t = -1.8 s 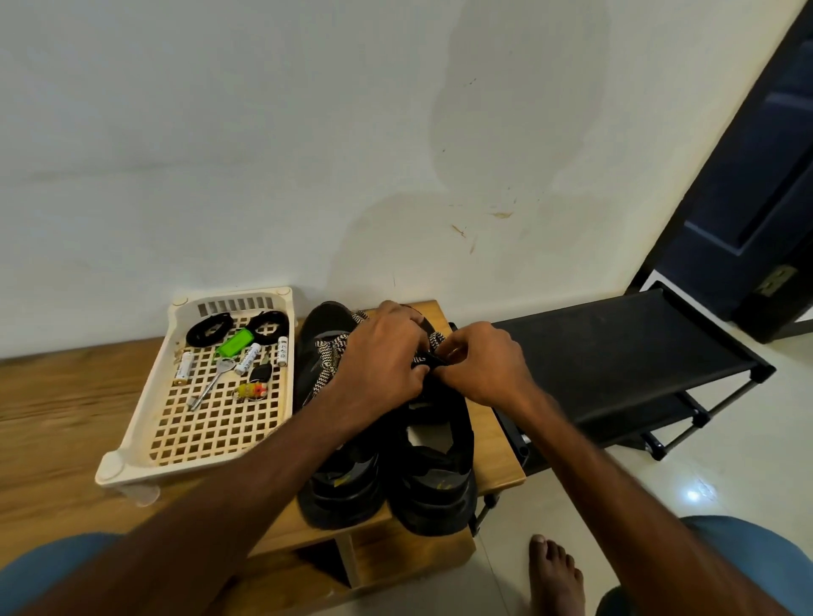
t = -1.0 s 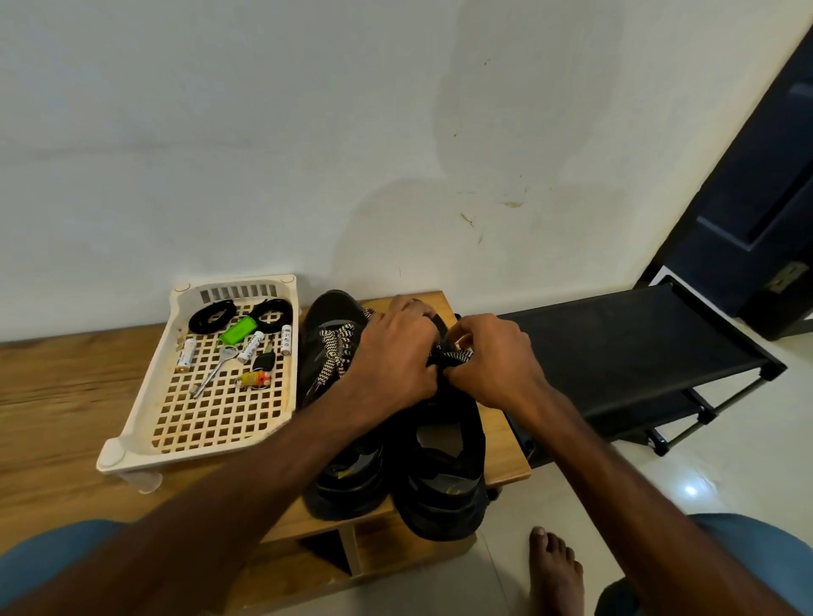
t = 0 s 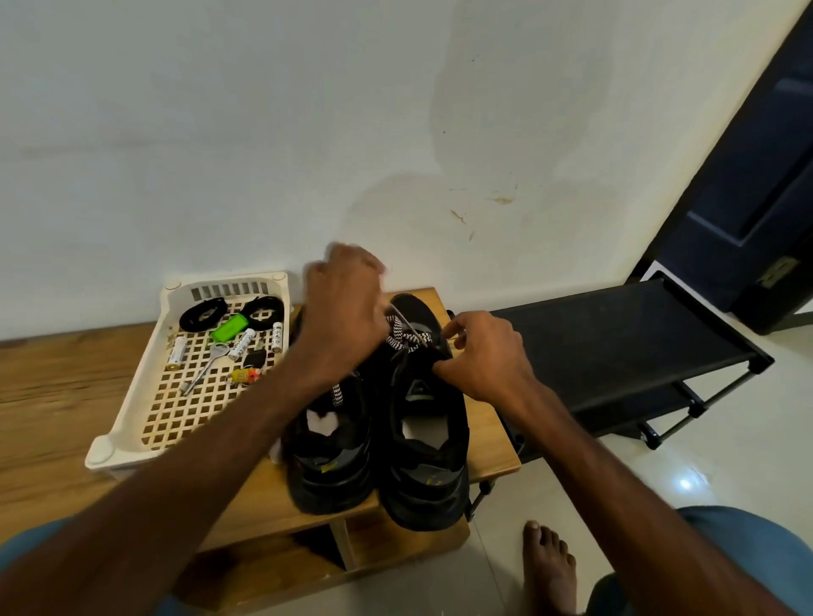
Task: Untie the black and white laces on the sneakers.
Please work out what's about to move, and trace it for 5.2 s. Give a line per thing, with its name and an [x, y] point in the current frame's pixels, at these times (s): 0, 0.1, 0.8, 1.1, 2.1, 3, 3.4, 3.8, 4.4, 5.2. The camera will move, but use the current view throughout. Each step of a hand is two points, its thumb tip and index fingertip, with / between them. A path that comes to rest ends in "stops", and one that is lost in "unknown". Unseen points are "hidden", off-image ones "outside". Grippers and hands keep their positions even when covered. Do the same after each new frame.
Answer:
black and white shoelace: [405, 334] [394, 329] [405, 336] [414, 338] [410, 331] [394, 328] [423, 332] [396, 329] [414, 338] [420, 340]
left hand: [381, 298]/[380, 292] [322, 257]/[321, 256] [402, 348]/[406, 335] [404, 354]/[401, 341] [381, 348]/[396, 349] [397, 348]/[396, 350] [394, 346]/[391, 351] [392, 348]/[395, 351] [404, 348]/[399, 350] [406, 334]/[404, 333]
right hand: [439, 366]/[446, 332] [442, 365]/[449, 336] [412, 334]/[422, 343] [434, 324]/[433, 336] [402, 346]/[396, 324] [405, 350]/[406, 337] [461, 305]/[463, 299] [408, 343]/[405, 334] [412, 357]/[419, 326] [431, 357]/[434, 354]

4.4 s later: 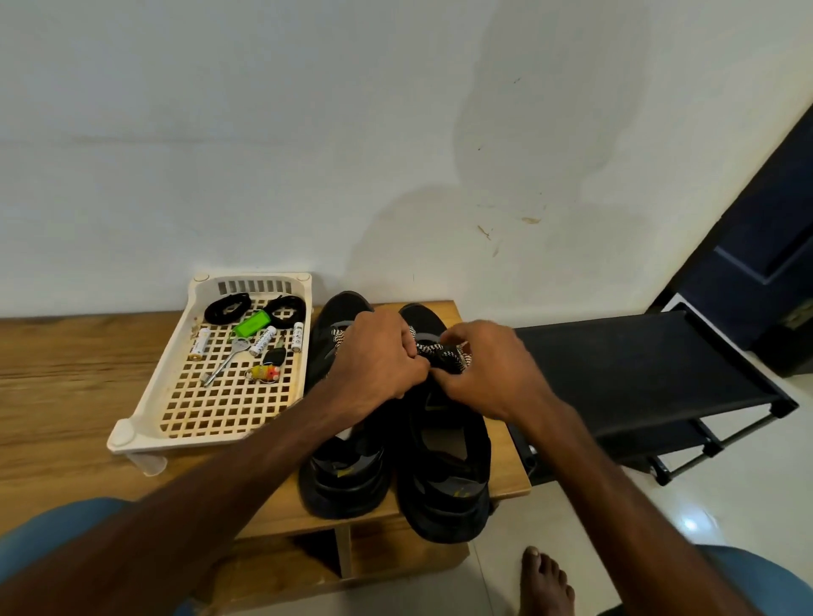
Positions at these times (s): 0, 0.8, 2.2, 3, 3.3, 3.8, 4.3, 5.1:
black and white shoelace: [434, 351] [440, 353] [419, 340] [410, 335] [436, 350] [444, 357] [403, 337] [441, 353]
left hand: [424, 360]/[419, 361] [427, 346]/[424, 345] [405, 310]/[400, 302] [405, 291]/[396, 300] [440, 342]/[432, 299] [430, 349]/[425, 354] [375, 301]/[386, 301] [429, 359]/[426, 344]
right hand: [431, 370]/[440, 339] [450, 371]/[452, 368] [449, 376]/[460, 374] [446, 376]/[461, 371] [446, 376]/[459, 371] stops

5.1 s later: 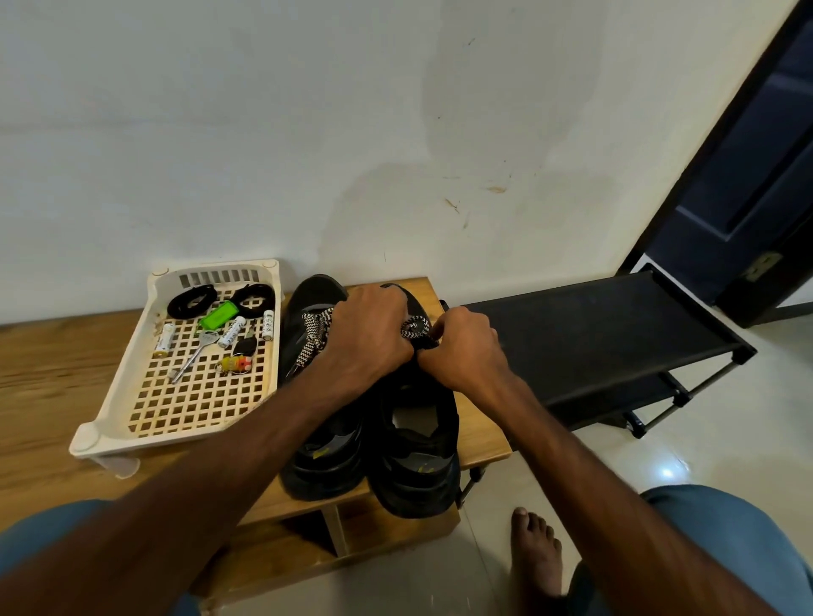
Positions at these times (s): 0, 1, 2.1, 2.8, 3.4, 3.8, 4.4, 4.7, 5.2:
black and white shoelace: [414, 328] hidden [381, 327] [389, 328] [408, 318] [387, 325] [430, 307] [415, 325] [394, 328]
left hand: [402, 335]/[399, 320] [421, 313]/[402, 236] [356, 239]/[364, 260] [389, 341]/[390, 315] [405, 342]/[386, 321] [400, 341]/[388, 311] [392, 338]/[376, 344] [399, 345]/[378, 345] [399, 337]/[376, 326]
right hand: [423, 352]/[431, 339] [420, 349]/[434, 337] [428, 351]/[433, 342] [410, 324]/[406, 321] [434, 317]/[421, 316] [398, 330]/[398, 318] [477, 272]/[479, 267] [415, 307]/[415, 288] [401, 323]/[400, 324]

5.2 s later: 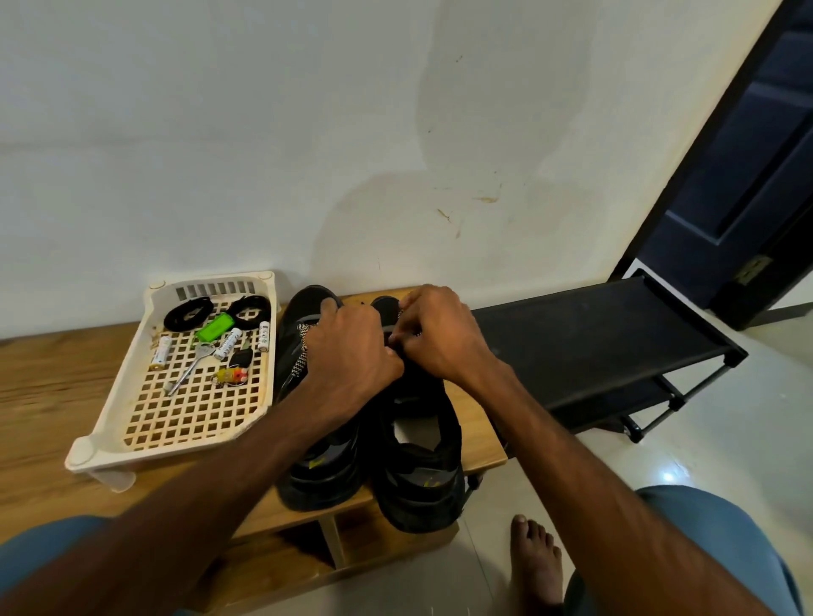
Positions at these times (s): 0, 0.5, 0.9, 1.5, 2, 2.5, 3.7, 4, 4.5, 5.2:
black and white shoelace: [389, 338] [415, 334] [390, 333] [416, 335] [432, 308] [439, 322] [493, 261] [448, 291] [404, 318] [507, 251]
left hand: [394, 347]/[371, 336] [394, 345]/[370, 336] [389, 344]/[369, 341] [395, 338]/[370, 335] [378, 350]/[365, 339] [370, 346]/[361, 343] [384, 357]/[367, 348] [379, 355]/[364, 351] [388, 350]/[370, 342] [380, 358]/[366, 346]
right hand: [396, 333]/[395, 334] [414, 323]/[419, 297] [399, 327]/[398, 329] [420, 343]/[422, 339] [439, 298]/[435, 306] [443, 303]/[440, 307] [506, 260]/[502, 242] [457, 293]/[446, 282] [409, 332]/[403, 312] [512, 250]/[519, 236]

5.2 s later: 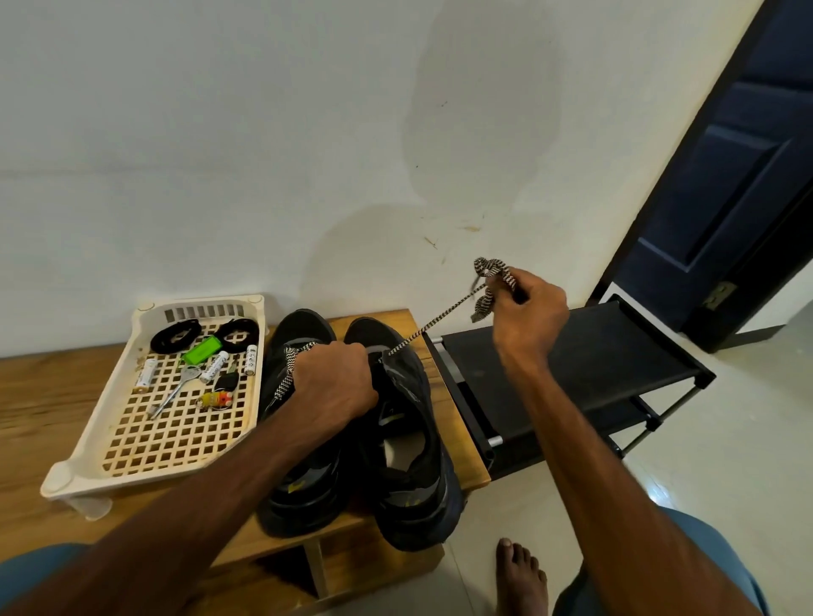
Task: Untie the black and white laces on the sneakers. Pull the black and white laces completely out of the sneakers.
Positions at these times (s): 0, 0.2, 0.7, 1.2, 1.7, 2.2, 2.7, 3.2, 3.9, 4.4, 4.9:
black sneaker: [403, 433] [403, 433] [405, 434] [405, 433] [397, 421] [398, 423] [399, 426] [399, 424] [419, 418] [407, 421] [410, 431]
black sneaker: [300, 425] [300, 425] [300, 425] [300, 425] [300, 425] [300, 425] [300, 425] [301, 424] [331, 436] [327, 439] [322, 439]
black and white shoelace: [488, 279] [460, 292] [398, 350] [425, 304] [359, 265] [350, 323] stops
black and white shoelace: [288, 368] [288, 368] [288, 368] [288, 368] [288, 368] [288, 368] [288, 368] [288, 368] [288, 368] [328, 390] [322, 379]
left hand: [367, 381]/[352, 369] [365, 379]/[350, 369] [365, 376]/[352, 369] [380, 363]/[355, 367] [369, 352]/[353, 355] [379, 350]/[361, 359] [385, 346]/[359, 369] [303, 392]/[326, 367] [322, 412]/[347, 356] [330, 398]/[323, 382] [314, 378]/[310, 381]
right hand: [493, 278]/[499, 265] [462, 289]/[460, 278] [414, 352]/[405, 359] [430, 310]/[427, 307] [364, 275]/[371, 277] [390, 298]/[374, 286] [404, 323]/[381, 307] [407, 421]/[391, 374] [429, 398]/[423, 357] [409, 362]/[393, 353] [314, 414]/[330, 385]

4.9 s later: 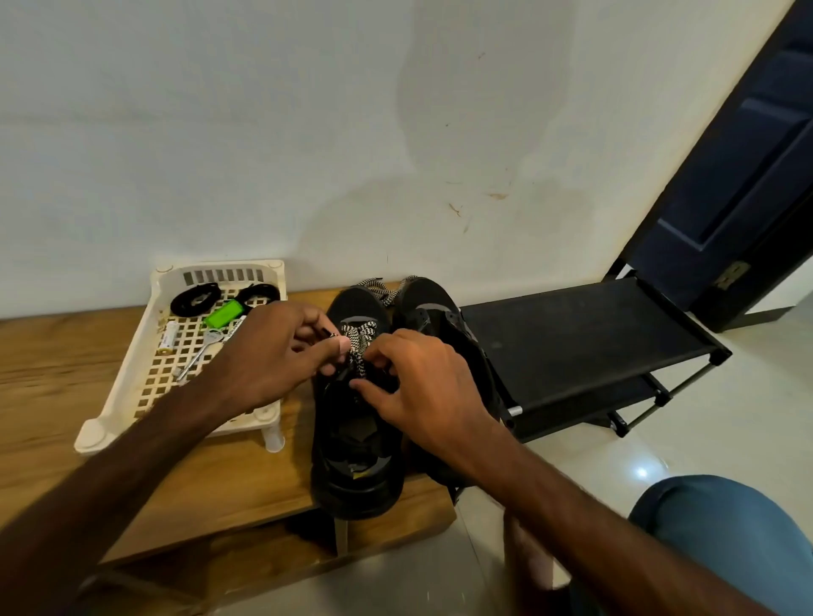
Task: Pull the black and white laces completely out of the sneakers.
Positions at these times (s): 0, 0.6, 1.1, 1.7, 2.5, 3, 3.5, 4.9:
black and white shoelace: [357, 343] [350, 338] [360, 340] [368, 356] [359, 350] [361, 343] [381, 329] [360, 336]
left hand: [347, 341]/[343, 344] [328, 298]/[313, 290] [371, 390]/[362, 302] [349, 354]/[363, 342] [313, 294]/[312, 275] [338, 324]/[339, 298] [369, 372]/[369, 345] [358, 346]/[353, 339]
right hand: [349, 377]/[363, 349] [362, 360]/[371, 367] [375, 328]/[375, 346] [380, 353]/[381, 373] [380, 342]/[361, 339] [381, 337]/[380, 337] [465, 233]/[450, 238] [369, 362]/[372, 349]

